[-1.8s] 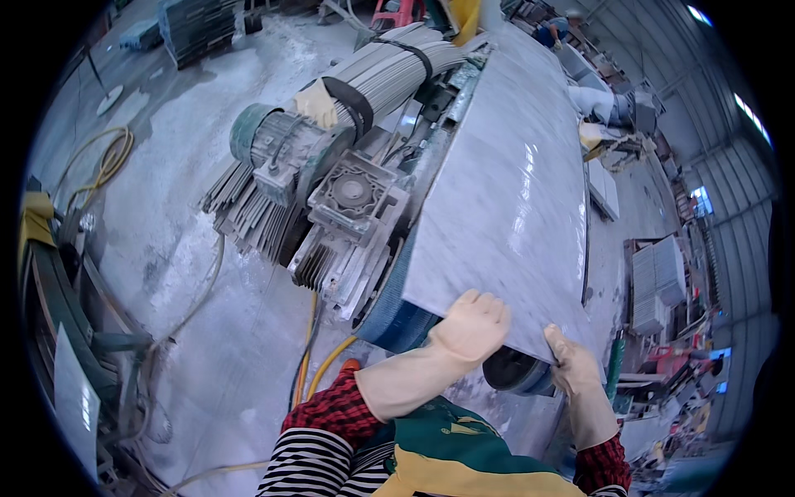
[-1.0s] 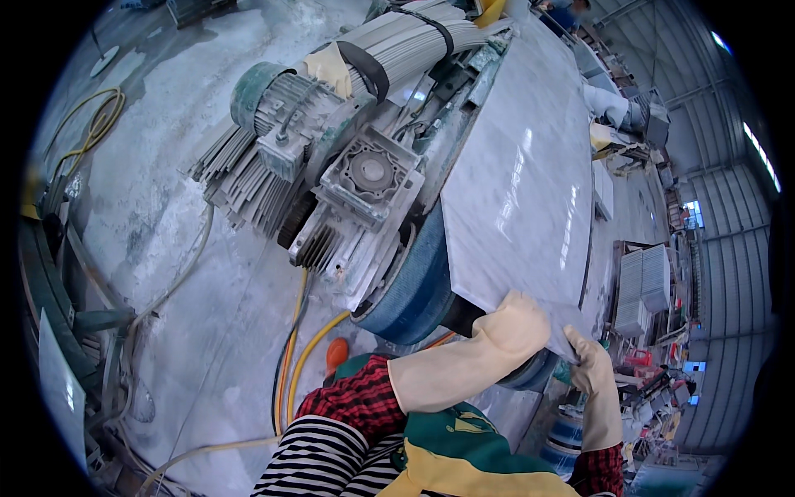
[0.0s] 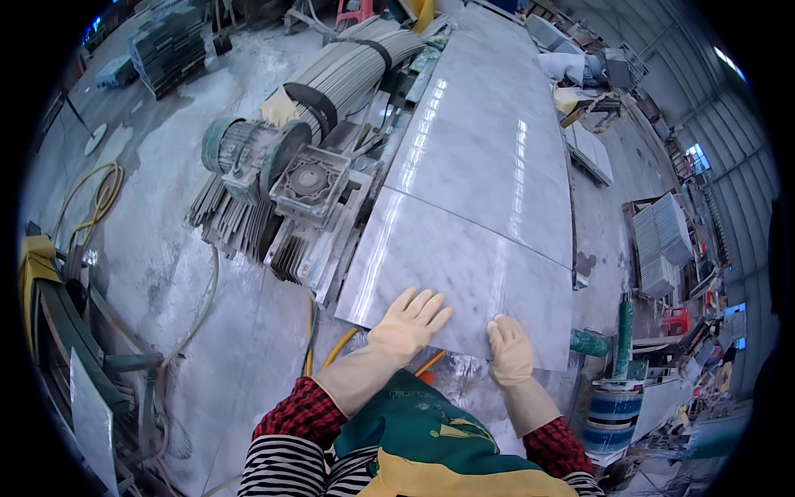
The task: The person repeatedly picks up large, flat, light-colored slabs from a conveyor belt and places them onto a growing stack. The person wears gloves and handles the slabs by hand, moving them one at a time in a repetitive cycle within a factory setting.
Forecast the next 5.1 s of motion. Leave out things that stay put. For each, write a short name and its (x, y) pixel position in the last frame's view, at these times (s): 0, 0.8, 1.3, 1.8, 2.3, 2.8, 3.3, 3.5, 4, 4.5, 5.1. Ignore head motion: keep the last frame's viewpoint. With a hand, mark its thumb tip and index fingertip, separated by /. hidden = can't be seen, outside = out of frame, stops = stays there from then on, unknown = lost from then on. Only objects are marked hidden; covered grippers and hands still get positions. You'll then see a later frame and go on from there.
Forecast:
polished grey-white marble slab: (457, 276) (478, 294) (479, 309) (472, 302) (467, 297) (541, 310) (610, 376) (603, 410) (591, 417) (593, 418) (617, 424)
left hand: (426, 328)/(450, 306) (403, 343)/(428, 316) (387, 353)/(404, 316) (426, 241)/(436, 216) (421, 213)/(404, 206) (503, 218)/(479, 206) (600, 340)/(585, 333) (596, 380)/(580, 376) (570, 371)/(579, 372) (590, 380)/(585, 369) (622, 390)/(610, 395)
right hand: (494, 333)/(495, 325) (520, 380)/(530, 362) (479, 383)/(465, 383) (458, 352)/(435, 354) (448, 348)/(429, 347) (497, 362)/(485, 352) (605, 404)/(601, 402) (603, 435)/(600, 433) (590, 454)/(583, 448) (559, 462)/(543, 462) (585, 464)/(575, 459)

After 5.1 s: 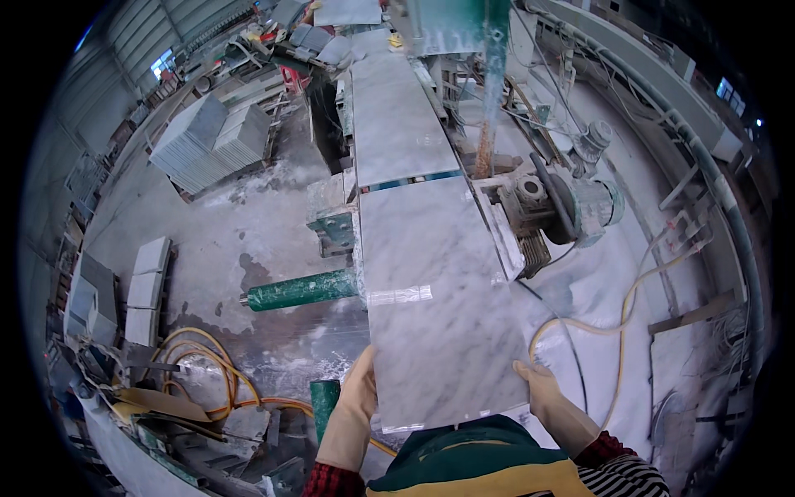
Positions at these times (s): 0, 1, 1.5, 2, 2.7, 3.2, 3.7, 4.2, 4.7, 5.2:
polished grey-white marble slab: (437, 296) (429, 278) (428, 270) (430, 267) (435, 257) (435, 264) (428, 263) (426, 265) (421, 265) (426, 257)
left hand: (371, 351)/(388, 348) (381, 361)/(387, 350) (383, 357)/(390, 347) (384, 362)/(393, 358) (397, 371)/(406, 370) (404, 367)/(413, 367) (408, 362)/(408, 356) (306, 440)/(295, 436) outside outside
right hand: (516, 363)/(508, 368) (506, 355)/(501, 362) (506, 350)/(503, 357) (509, 349)/(501, 356) (507, 318)/(506, 324) (500, 319)/(511, 307) (462, 339)/(438, 320) (471, 326)/(442, 309) (472, 319)/(438, 302) (470, 314)/(437, 298)

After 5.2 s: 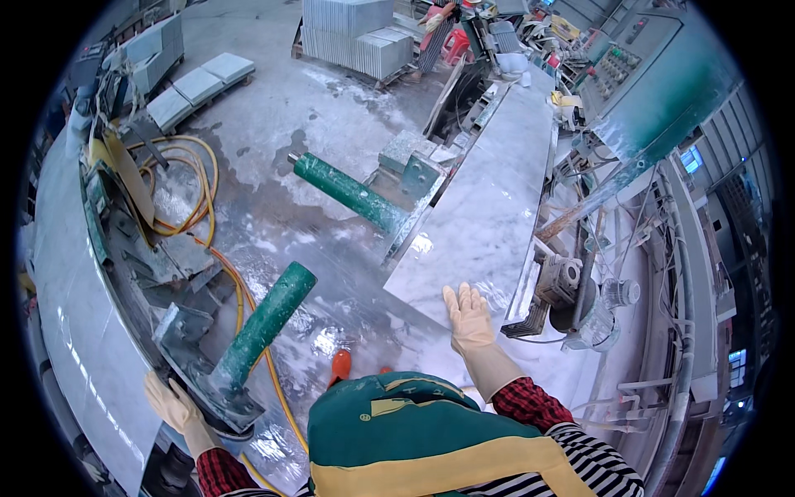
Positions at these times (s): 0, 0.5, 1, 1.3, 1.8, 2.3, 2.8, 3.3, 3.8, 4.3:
polished grey-white marble slab: (470, 252) (474, 246) (475, 244) (476, 243) (476, 236) (479, 234) (473, 231) (473, 229) (481, 226) (474, 226)
left hand: (169, 381)/(149, 371) (171, 384)/(151, 373) (174, 385)/(153, 375) (173, 385)/(153, 377) (153, 391)/(141, 389) (155, 394)/(144, 391) (155, 399)/(144, 396) (155, 401)/(143, 398) (153, 402)/(142, 396) (152, 407)/(142, 403)
right hand: (461, 320)/(450, 288) (463, 320)/(451, 285) (463, 315)/(453, 281) (461, 313)/(452, 278) (465, 312)/(456, 275) (426, 285)/(431, 262) (446, 279)/(451, 260) (446, 263)/(453, 244) (440, 247)/(448, 231) (522, 299)/(530, 286)

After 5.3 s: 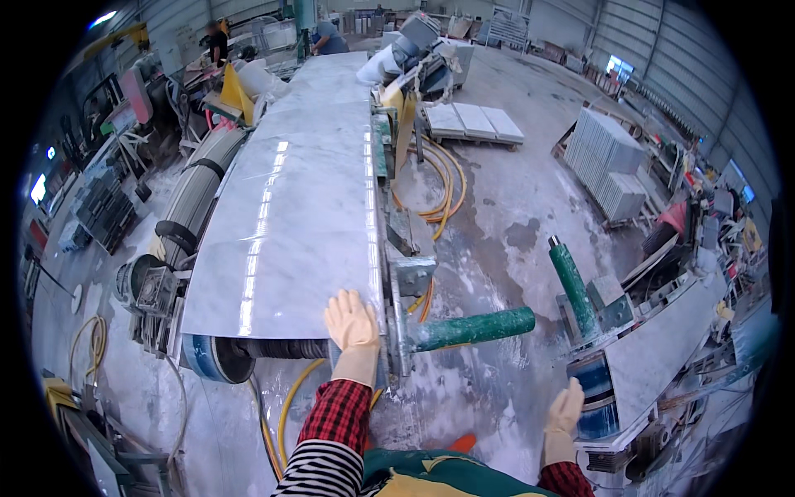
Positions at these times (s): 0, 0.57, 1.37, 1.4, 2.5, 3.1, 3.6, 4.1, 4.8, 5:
left hand: (368, 306)/(355, 291) (275, 322)/(257, 297) (273, 329)/(254, 306) (273, 329)/(255, 305) (234, 302)/(223, 279) (237, 304)/(226, 284) (235, 304)/(224, 283) (240, 309)/(224, 283) (242, 315)/(228, 285) (246, 329)/(235, 293)
right hand: (565, 393)/(574, 381) (402, 362)/(408, 336) (342, 318)/(345, 287) (342, 318)/(345, 287) (279, 315)/(284, 286) (362, 316)/(369, 286) (371, 316)/(371, 285) (371, 313)/(370, 287) (355, 311)/(364, 286) (357, 321)/(365, 296)

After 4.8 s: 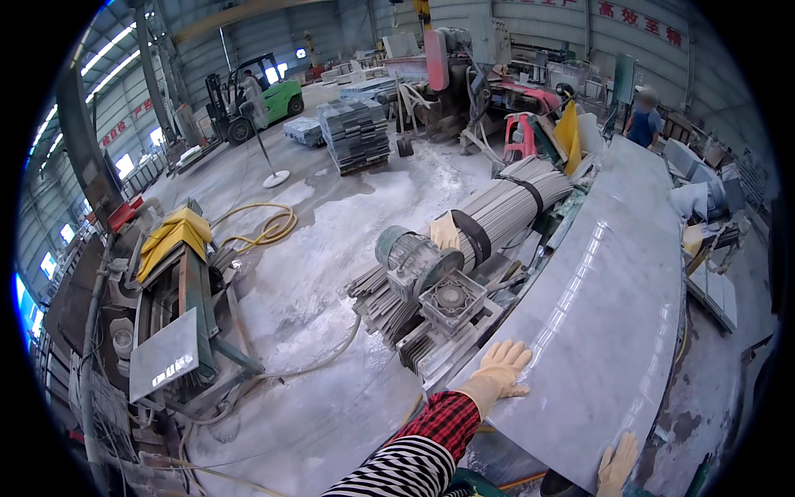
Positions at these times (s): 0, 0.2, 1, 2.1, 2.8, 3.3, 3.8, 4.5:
polished grey-white marble slab: (565, 398) (565, 398) (565, 421) (599, 417) (570, 390) (589, 401) stops
left hand: (524, 389)/(528, 351) (522, 407)/(533, 365) (525, 439)/(554, 431) (550, 424)/(583, 409) (483, 421)/(491, 412) (484, 411)/(489, 417) (484, 411)/(487, 418) (482, 417)/(486, 421)
right hand: (609, 448)/(626, 431) (605, 456)/(624, 441) outside (553, 461)/(562, 432) (603, 447)/(598, 438) (622, 462)/(617, 457) (640, 454)/(633, 450) (643, 454)/(635, 450)

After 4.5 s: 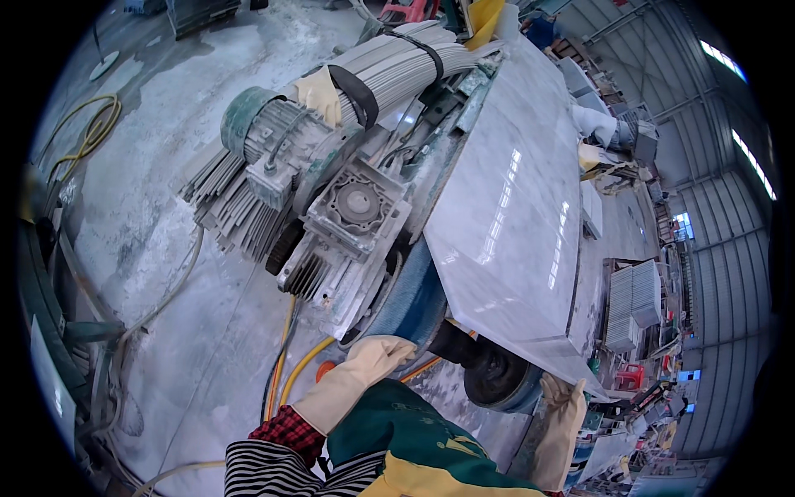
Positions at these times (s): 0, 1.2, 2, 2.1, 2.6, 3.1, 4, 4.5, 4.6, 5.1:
polished grey-white marble slab: (509, 313) (463, 339) (479, 356) (473, 353) (468, 346) (494, 362) (561, 452) (546, 454) (542, 451) (546, 456)
left hand: (410, 350)/(411, 350) (391, 399)/(379, 391) (467, 309)/(476, 283) (460, 307)/(476, 281) (464, 295)/(445, 271) (478, 294)/(461, 276) (573, 421)/(558, 421) (564, 425)/(547, 424) (565, 426)/(549, 424) (550, 416)/(535, 417)
right hand: (585, 381)/(567, 369) (451, 404)/(435, 395) (451, 405)/(432, 390) (451, 400)/(433, 386) (435, 395)/(424, 395) (458, 411)/(451, 396) (562, 474)/(551, 473) (532, 483)/(523, 477) (517, 488)/(512, 479) (518, 494)/(506, 488)

